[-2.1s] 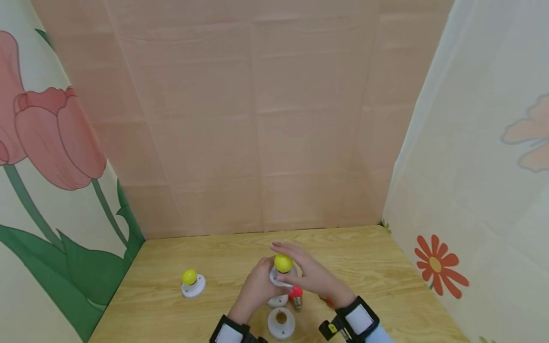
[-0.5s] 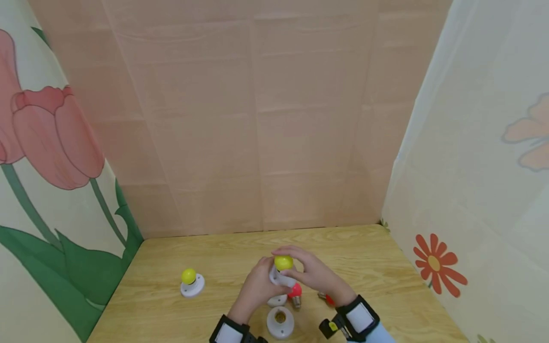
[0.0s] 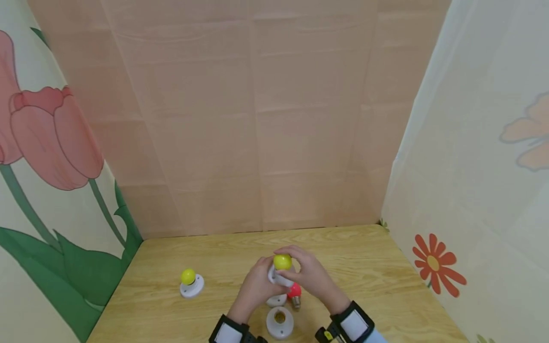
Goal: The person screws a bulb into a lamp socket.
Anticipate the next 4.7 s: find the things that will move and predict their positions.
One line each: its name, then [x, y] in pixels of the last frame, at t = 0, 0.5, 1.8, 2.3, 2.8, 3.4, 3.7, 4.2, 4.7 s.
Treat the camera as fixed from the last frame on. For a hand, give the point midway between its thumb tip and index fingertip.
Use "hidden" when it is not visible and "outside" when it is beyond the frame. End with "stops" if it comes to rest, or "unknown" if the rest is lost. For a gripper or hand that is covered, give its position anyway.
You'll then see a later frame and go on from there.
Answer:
yellow light bulb: [282, 262] [281, 262] [273, 262] [250, 248] [221, 257] [222, 272] stops
white round lamp socket: [279, 277] [276, 277] [272, 276] [251, 261] [227, 265] [227, 281] stops
left hand: [302, 273] [301, 274] [290, 273] [268, 257] [240, 264] [239, 280] [240, 271] [265, 297] [277, 269]
right hand: [289, 264] [288, 262] [357, 276] [354, 279] [356, 281] [355, 282] [353, 280] [346, 280] [349, 283]

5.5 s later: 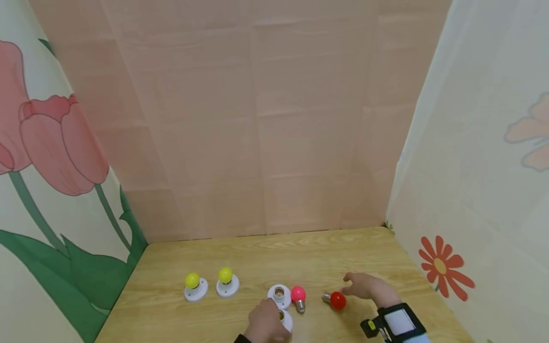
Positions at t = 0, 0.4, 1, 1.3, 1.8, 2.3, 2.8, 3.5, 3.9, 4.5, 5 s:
white round lamp socket: [286, 321] [277, 257] [278, 272] [279, 272] stops
pink light bulb: [298, 295] [298, 295] [298, 295] [298, 295] [295, 295] [310, 258] [281, 263] stops
left hand: [295, 322] [293, 259] [293, 272] [295, 271] [294, 273] [296, 275] [301, 270] stops
right hand: [357, 288] [356, 289] [349, 287] [323, 260] [306, 292] [319, 259] [292, 263] [293, 263] [294, 259] [293, 263] [291, 262]

